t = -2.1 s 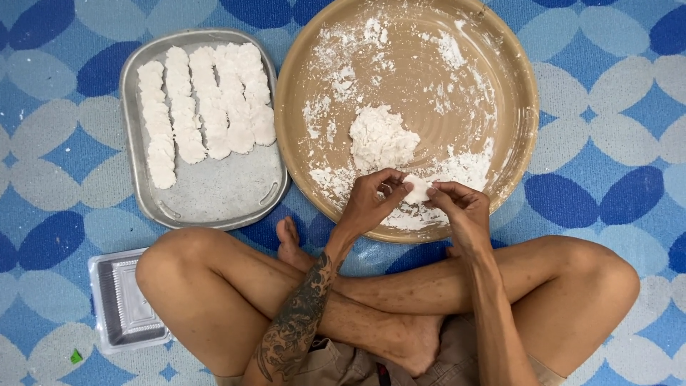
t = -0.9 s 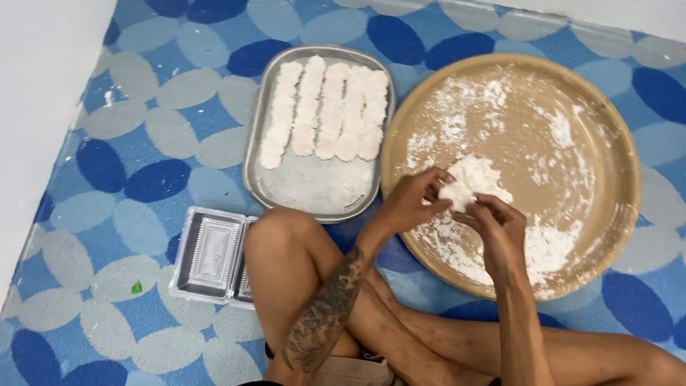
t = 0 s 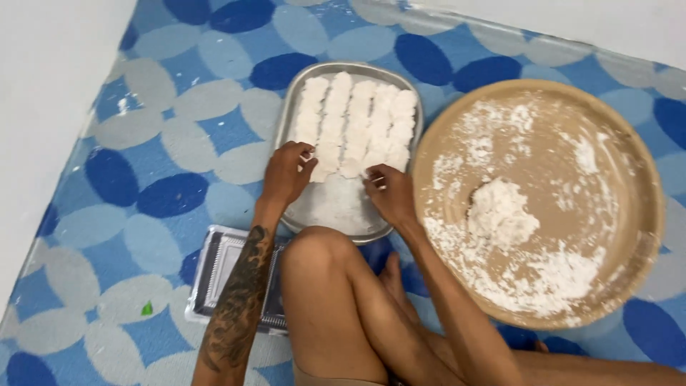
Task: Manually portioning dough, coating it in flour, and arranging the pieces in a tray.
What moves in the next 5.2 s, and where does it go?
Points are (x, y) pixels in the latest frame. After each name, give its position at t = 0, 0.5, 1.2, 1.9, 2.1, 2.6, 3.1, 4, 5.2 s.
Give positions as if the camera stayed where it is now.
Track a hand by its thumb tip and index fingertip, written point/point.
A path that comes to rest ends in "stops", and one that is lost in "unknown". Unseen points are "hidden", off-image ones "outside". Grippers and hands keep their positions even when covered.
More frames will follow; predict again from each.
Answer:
left hand: (314, 161)/(314, 152) (408, 184)/(408, 175) (425, 215)/(425, 214) (428, 212)/(425, 219) (437, 247)/(437, 246) (445, 260)/(454, 250) (497, 303)/(505, 278) (504, 300)/(500, 284) (528, 252)/(532, 225)
right hand: (367, 184)/(367, 172) (530, 225)/(540, 219) (527, 237)/(538, 226) (526, 236)/(534, 221) (527, 234)/(535, 221) (530, 235)/(536, 219) (529, 236)/(533, 221) stops

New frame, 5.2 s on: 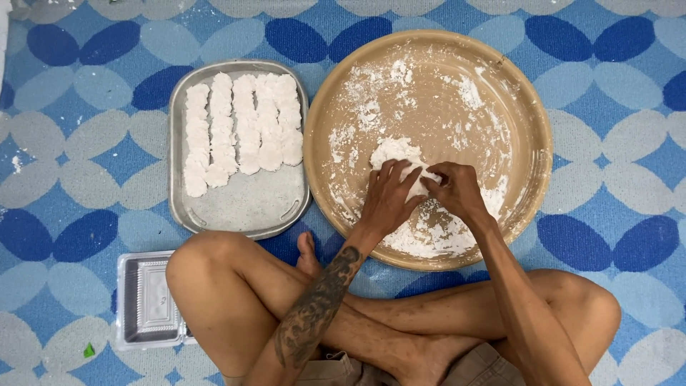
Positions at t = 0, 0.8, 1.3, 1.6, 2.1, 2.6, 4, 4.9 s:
flat white dough disc: hidden (429, 165) (454, 144) (434, 169) (420, 194) (422, 202) stops
left hand: (422, 198)/(420, 171) (416, 179)/(416, 165) (416, 179)/(417, 163) (419, 180)/(417, 164) (415, 207)/(412, 194) (414, 206)/(420, 196) (414, 203)/(412, 194) (417, 207)/(416, 199)
right hand: (423, 181)/(426, 171) (427, 165)/(429, 156) (449, 146)/(457, 140) (435, 180)/(438, 164) (419, 201)/(427, 194) (425, 206)/(428, 197) (424, 210)/(426, 208) (416, 208)/(423, 205)

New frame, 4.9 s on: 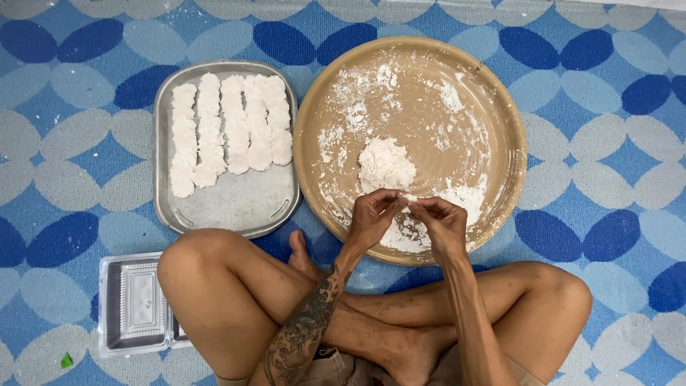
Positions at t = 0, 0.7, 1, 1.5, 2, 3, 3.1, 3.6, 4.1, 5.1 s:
left hand: (407, 203)/(405, 195) (405, 203)/(405, 193) (408, 205)/(406, 196) (406, 195)/(407, 192) (391, 188)/(392, 188) (408, 199)/(404, 195) (406, 198)/(406, 196) (406, 197)/(405, 193) (407, 192)/(404, 179) (412, 199)/(411, 192)

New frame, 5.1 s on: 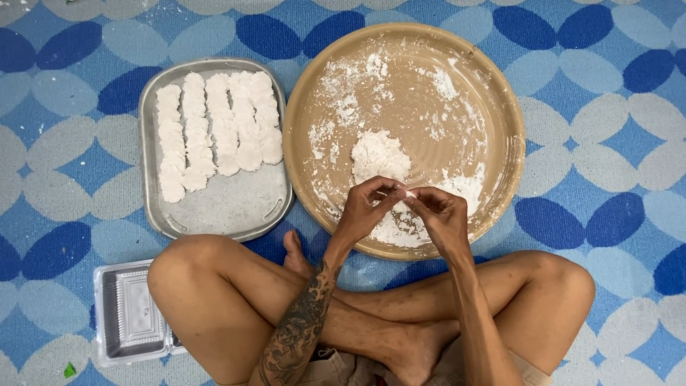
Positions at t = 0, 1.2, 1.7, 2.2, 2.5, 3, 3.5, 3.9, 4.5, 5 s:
flat white dough disc: (409, 194) (457, 203) (466, 205) (450, 197) (449, 197) (451, 192) (456, 202) (457, 200) (418, 200) (414, 202)
left hand: (406, 195)/(404, 188) (400, 195)/(402, 186) (399, 197)/(402, 187) (399, 196)/(402, 187) (398, 197)/(401, 188) (398, 196)/(401, 188) (403, 201)/(406, 193) (406, 205)/(409, 199) (414, 204)/(413, 202) (410, 199)/(409, 197)
right hand: (401, 199)/(405, 194) (450, 209)/(450, 209) (454, 210)/(465, 198) (459, 213)/(450, 203) (461, 215)/(447, 201) (457, 199)/(450, 189) (451, 209)/(457, 195) (450, 207)/(457, 197) (415, 207)/(422, 208) (414, 205)/(417, 210)

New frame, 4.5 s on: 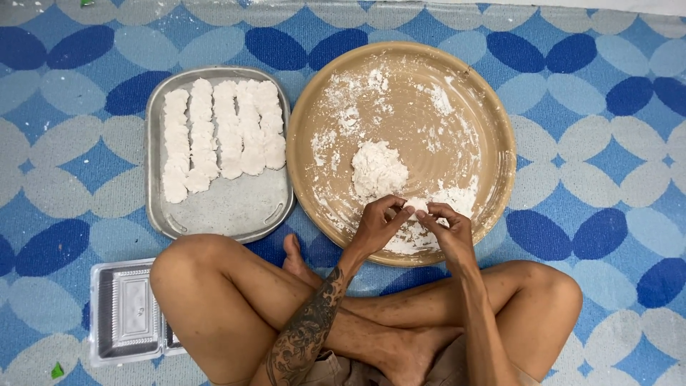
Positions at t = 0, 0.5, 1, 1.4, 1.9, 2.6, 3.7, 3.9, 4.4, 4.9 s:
flat white dough disc: (416, 207) (412, 209) (411, 199) (410, 198) (409, 202) (408, 203) (397, 191) (401, 192) (420, 181) (415, 176)
left hand: (411, 210)/(411, 209) (408, 205)/(407, 204) (407, 199)/(406, 198) (405, 202)/(399, 188) (404, 199)/(404, 196) (404, 202)/(401, 204) (398, 187)/(393, 182) (402, 184)/(398, 179) (419, 180)/(412, 171) (412, 172)/(406, 166)
right hand: (413, 213)/(419, 215) (412, 212)/(414, 217) (409, 209)/(412, 215) (407, 210)/(412, 219) (406, 209)/(414, 215) (404, 217)/(406, 215) (400, 198)/(404, 197) (399, 201)/(403, 195) (421, 185)/(425, 182) (413, 189)/(421, 177)

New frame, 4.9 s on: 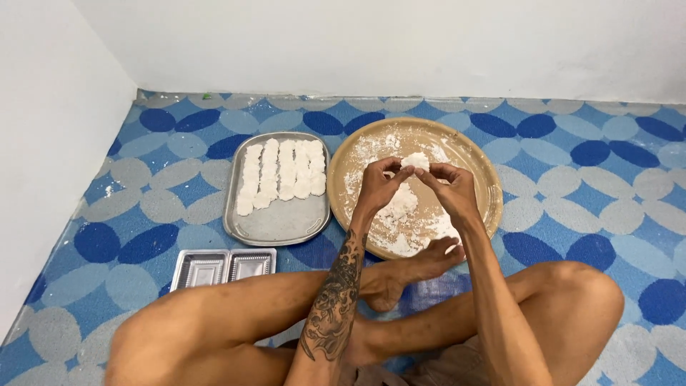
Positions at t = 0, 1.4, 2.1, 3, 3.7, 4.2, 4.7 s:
flat white dough disc: (415, 163) (406, 177) (385, 164) (276, 199) stops
left hand: (415, 169)/(411, 167) (404, 181)/(400, 180) (379, 170)/(375, 167) (271, 201)/(268, 199) (267, 183)/(264, 180) (349, 191)/(344, 185) (366, 198)/(357, 189)
right hand: (415, 171)/(420, 168) (407, 179)/(409, 180) (387, 164)/(391, 165) (280, 195)/(283, 192) (318, 178)/(319, 172) (427, 199)/(429, 191) (380, 193)/(381, 176)

